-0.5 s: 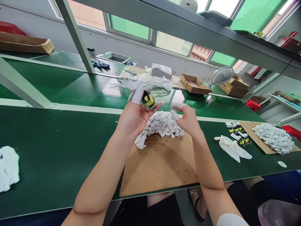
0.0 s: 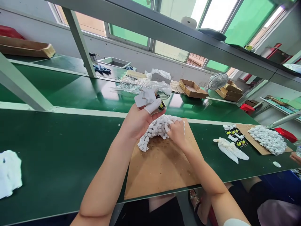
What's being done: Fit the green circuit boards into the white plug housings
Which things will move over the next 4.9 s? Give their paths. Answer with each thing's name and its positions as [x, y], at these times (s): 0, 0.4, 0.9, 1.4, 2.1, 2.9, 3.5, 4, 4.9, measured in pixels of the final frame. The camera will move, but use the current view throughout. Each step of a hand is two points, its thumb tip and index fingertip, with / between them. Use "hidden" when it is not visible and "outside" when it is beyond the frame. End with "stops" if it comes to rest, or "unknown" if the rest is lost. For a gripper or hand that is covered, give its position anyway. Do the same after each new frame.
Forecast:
green circuit board with white plug: [158, 104] [154, 101] [165, 108] [176, 114] [194, 125] [190, 137] [195, 133] [203, 137] [201, 135]
small white putty piece: hidden hidden [187, 114] [189, 114] [193, 133] [186, 143] [194, 145] [199, 139] [198, 138]
left hand: [167, 97]/[159, 90] [159, 89]/[155, 92] [173, 99]/[164, 91] [176, 115]/[164, 103] [202, 125]/[179, 126] [183, 132]/[169, 141] [183, 143]/[177, 123] [204, 132]/[181, 141] [192, 128]/[189, 117]
right hand: [170, 128]/[168, 130] [170, 129]/[166, 131] [187, 115]/[187, 109] [188, 126]/[186, 121] [193, 141]/[194, 121] [184, 154]/[194, 124] [185, 151]/[200, 139] [190, 154]/[206, 127] [195, 154]/[206, 130]

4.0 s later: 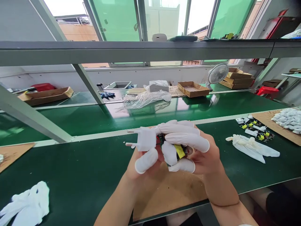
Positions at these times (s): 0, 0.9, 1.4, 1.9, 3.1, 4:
green circuit board with white plug: [174, 149] [176, 147] [171, 149] [166, 146] [165, 146] [181, 109]
small white putty piece: [169, 153] [173, 150] [166, 151] [160, 149] [162, 148] hidden
left hand: [164, 147]/[161, 155] [164, 141]/[170, 127] [163, 149]/[164, 120] [157, 135]/[162, 118] [157, 138]/[166, 120] [149, 121]/[150, 119]
right hand: [165, 171]/[163, 142] [167, 170]/[168, 143] [158, 166]/[161, 142] [158, 156]/[148, 154] [160, 164]/[155, 133] [180, 99]/[176, 106]

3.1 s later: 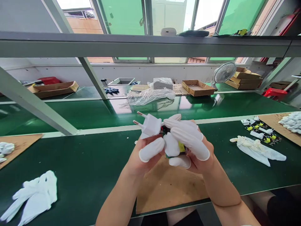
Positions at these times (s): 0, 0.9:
green circuit board with white plug: [174, 143] [187, 107]
left hand: [167, 135]/[174, 117] [155, 118]/[155, 116]
right hand: [169, 161]/[167, 129] [187, 97]/[181, 104]

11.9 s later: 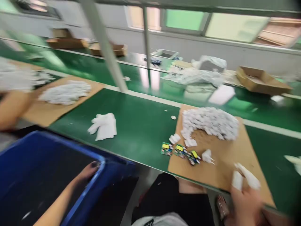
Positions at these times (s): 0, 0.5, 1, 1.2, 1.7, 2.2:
bunch of circuit boards with white plugs: hidden hidden hidden [229, 160] [225, 158] [214, 149]

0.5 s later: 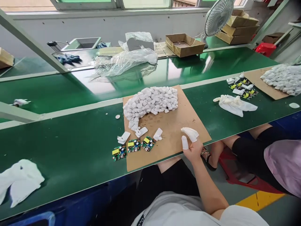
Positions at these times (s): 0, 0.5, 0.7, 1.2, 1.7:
bunch of circuit boards with white plugs: hidden hidden [177, 125] [174, 126] [163, 124]
right hand: [183, 136]/[180, 130] [199, 139]/[203, 129] [201, 139]/[206, 130] [194, 137]/[195, 128] [171, 130]/[165, 125]

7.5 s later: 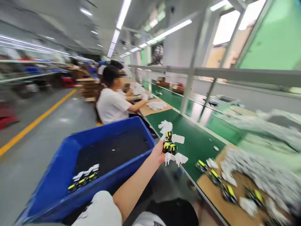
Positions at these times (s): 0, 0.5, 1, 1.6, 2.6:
bunch of circuit boards with white plugs: [171, 148] outside [215, 194] [231, 217] outside
left hand: [167, 134]/[172, 137] [267, 207]/[278, 209] [215, 173]/[225, 178] [228, 200]/[233, 196] [263, 225]/[262, 213]

